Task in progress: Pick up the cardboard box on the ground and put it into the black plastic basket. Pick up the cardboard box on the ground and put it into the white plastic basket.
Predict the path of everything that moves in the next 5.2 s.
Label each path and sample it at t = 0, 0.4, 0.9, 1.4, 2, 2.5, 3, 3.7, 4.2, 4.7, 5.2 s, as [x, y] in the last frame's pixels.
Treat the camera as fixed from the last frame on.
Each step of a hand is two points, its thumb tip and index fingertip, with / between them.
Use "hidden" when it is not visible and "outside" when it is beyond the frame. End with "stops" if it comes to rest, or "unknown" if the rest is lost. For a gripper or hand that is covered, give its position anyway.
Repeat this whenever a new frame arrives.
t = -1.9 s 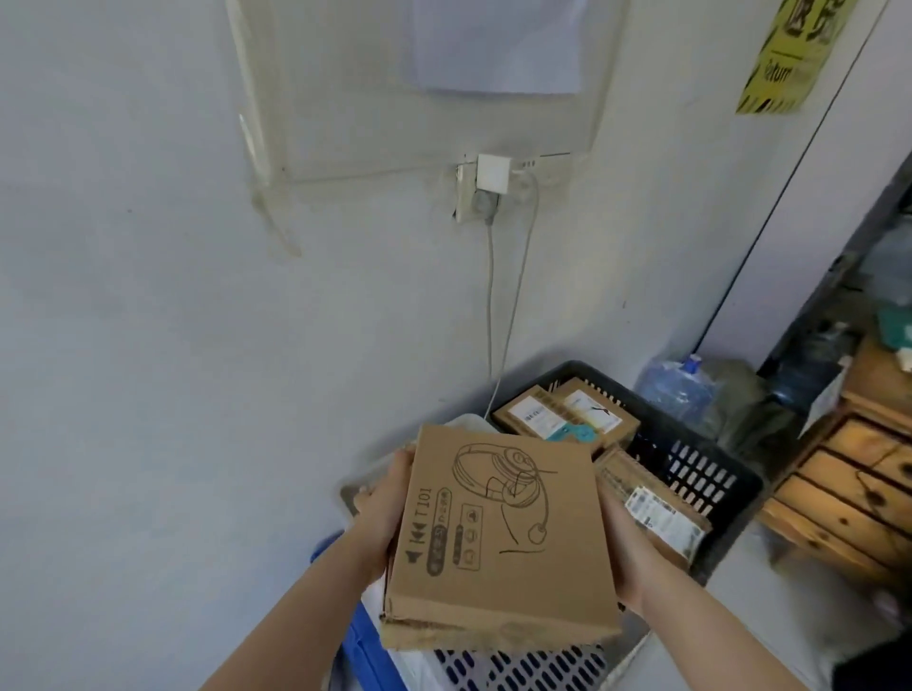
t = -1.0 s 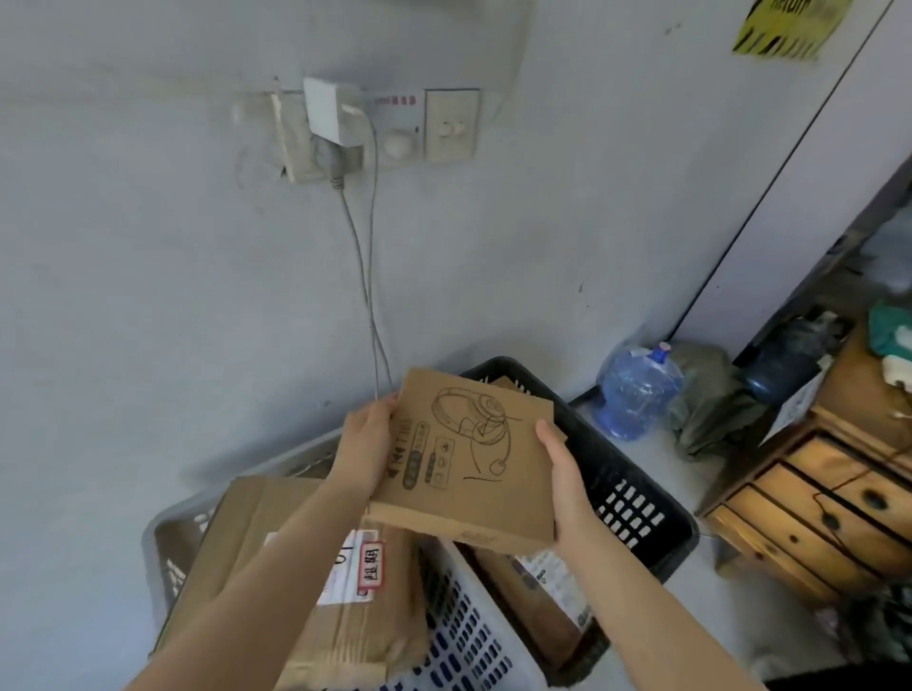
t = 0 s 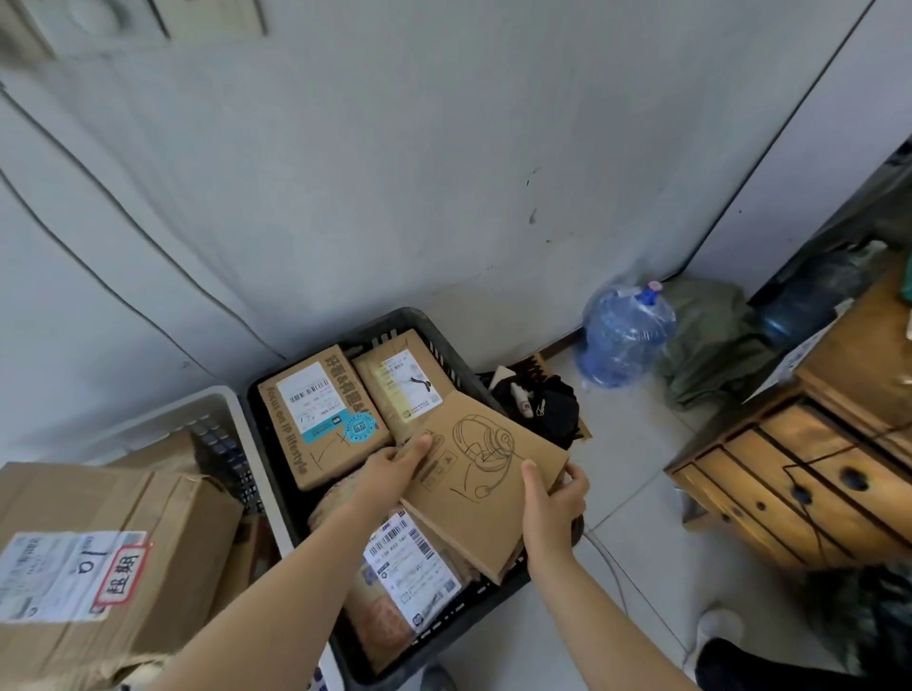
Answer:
flat cardboard box with headphone drawing: [482, 480] [464, 495] [439, 520] outside hidden hidden hidden hidden hidden hidden hidden
left hand: [437, 433]/[412, 452] [410, 450]/[390, 444] [374, 488]/[391, 488] outside outside outside outside outside outside outside outside
right hand: [528, 467]/[562, 462] [509, 496]/[533, 488] [447, 481]/[453, 461] outside outside outside outside outside outside outside outside

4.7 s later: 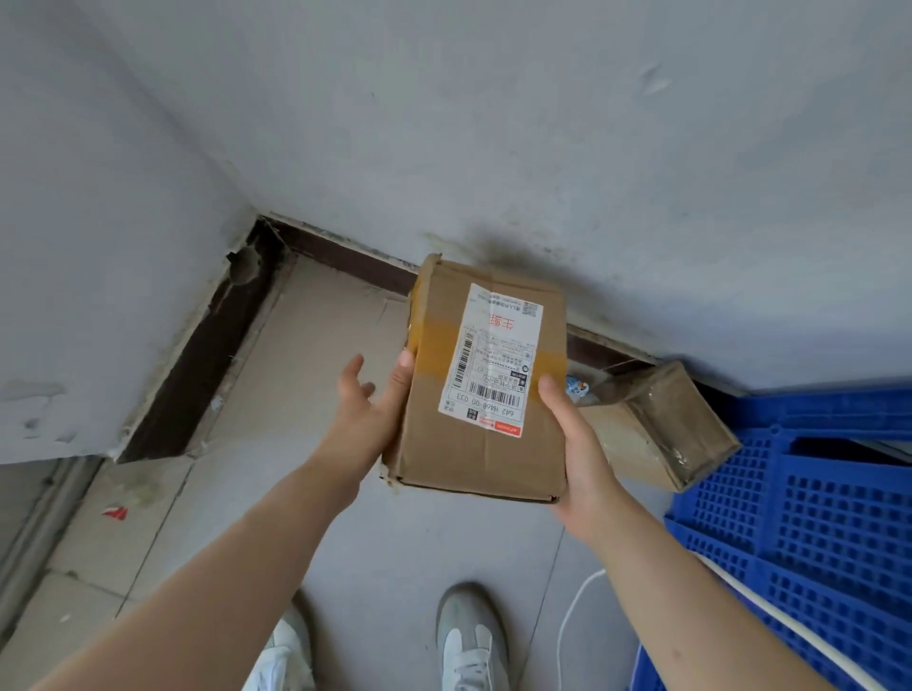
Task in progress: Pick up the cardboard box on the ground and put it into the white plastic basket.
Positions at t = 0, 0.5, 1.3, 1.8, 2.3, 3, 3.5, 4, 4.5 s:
cardboard box with yellow tape: [482, 382] [489, 407] [497, 387] [444, 408] [411, 423] [420, 494] stops
plain cardboard box with clear tape: [663, 427] [663, 427] [663, 427] [663, 427] [663, 427] [674, 426] [588, 422] [497, 379] [468, 393]
left hand: [410, 348]/[367, 346] [434, 398]/[438, 381] [435, 374]/[424, 374] [384, 396]/[354, 382] [429, 446]/[439, 437] [653, 397]/[637, 380] [546, 399]/[561, 400] [425, 364]/[464, 387] [393, 355]/[401, 339]
right hand: [537, 379]/[504, 376] [513, 435]/[519, 407] [570, 388]/[507, 384] [508, 399]/[481, 400] [455, 439]/[454, 452] [739, 461]/[755, 475] [700, 490]/[665, 506] [542, 431]/[501, 413] [528, 414]/[494, 399]

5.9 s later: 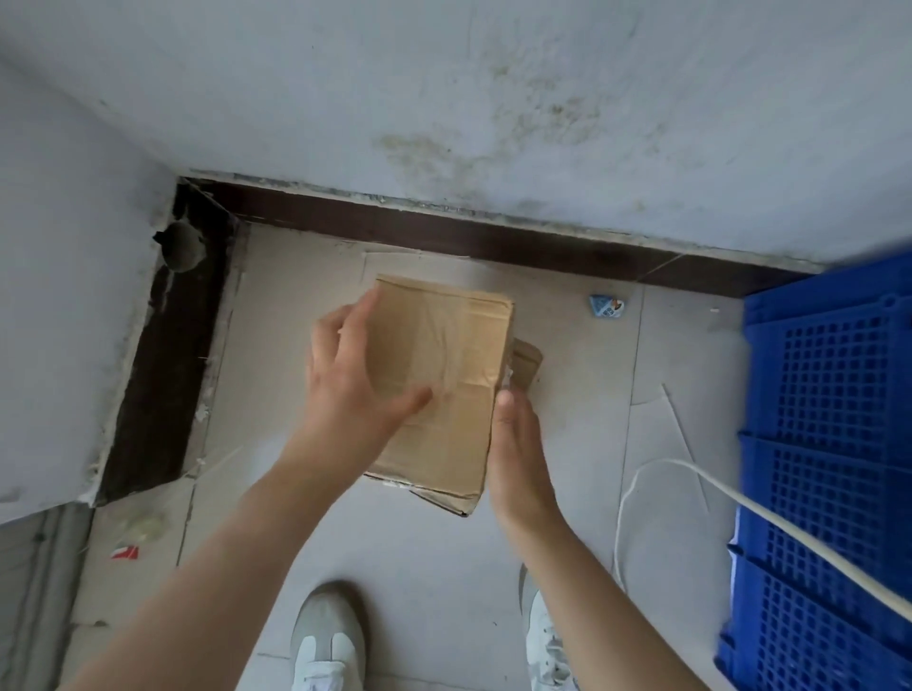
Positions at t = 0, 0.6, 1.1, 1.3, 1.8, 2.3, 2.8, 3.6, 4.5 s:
plain cardboard box with clear tape: [435, 388] [505, 399] hidden hidden hidden hidden hidden hidden hidden
left hand: [432, 377]/[376, 290] [394, 238]/[437, 302] unknown
right hand: [500, 383]/[485, 373] [649, 350]/[536, 354] unknown

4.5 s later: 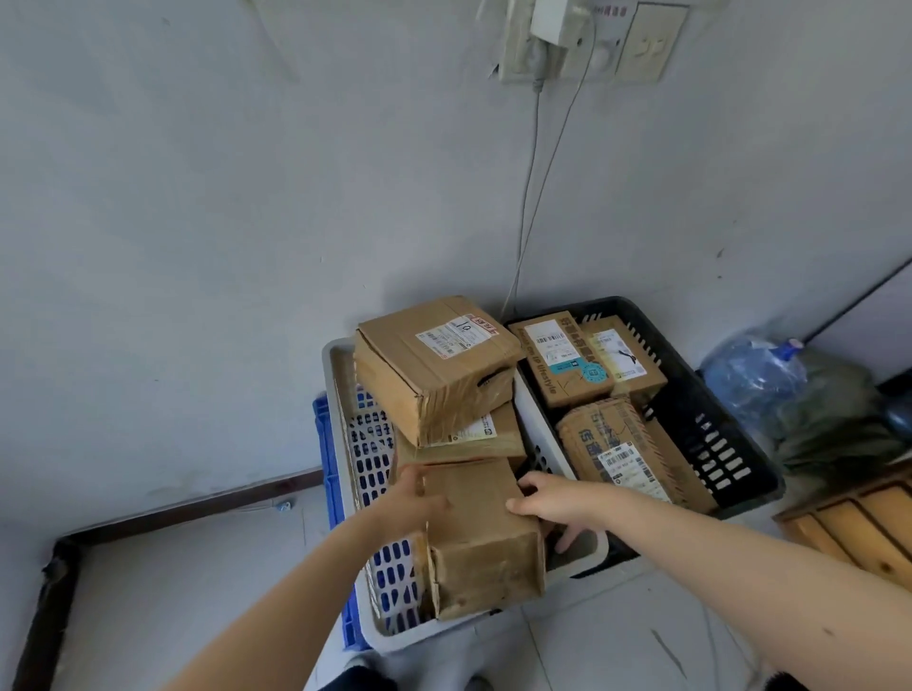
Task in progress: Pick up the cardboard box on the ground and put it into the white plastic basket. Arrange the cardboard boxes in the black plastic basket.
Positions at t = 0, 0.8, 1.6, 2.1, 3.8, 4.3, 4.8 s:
plain cardboard box with clear tape: [480, 537] [465, 536] [450, 529] [442, 543] [463, 515] stops
left hand: [449, 510]/[433, 476] [439, 527]/[431, 508] [413, 505]/[402, 498] [408, 545]/[400, 551] [543, 426]/[536, 419] outside unknown
right hand: [502, 502]/[517, 482] [468, 455]/[484, 456] [444, 494]/[483, 479] [460, 512]/[473, 464] [581, 476]/[583, 481] [875, 79]/[847, 61] outside

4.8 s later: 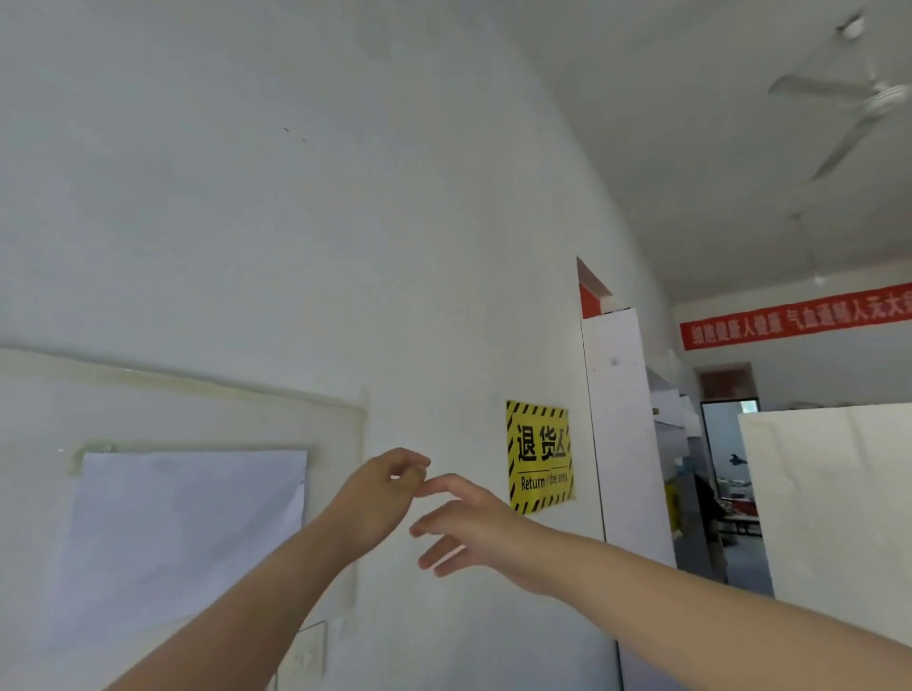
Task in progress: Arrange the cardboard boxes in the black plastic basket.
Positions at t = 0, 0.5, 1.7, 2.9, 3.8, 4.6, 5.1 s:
left hand: [417, 463]/[434, 457] [516, 465]/[548, 473] outside outside outside outside outside
right hand: [420, 527]/[412, 496] [553, 540]/[551, 486] outside outside outside outside outside

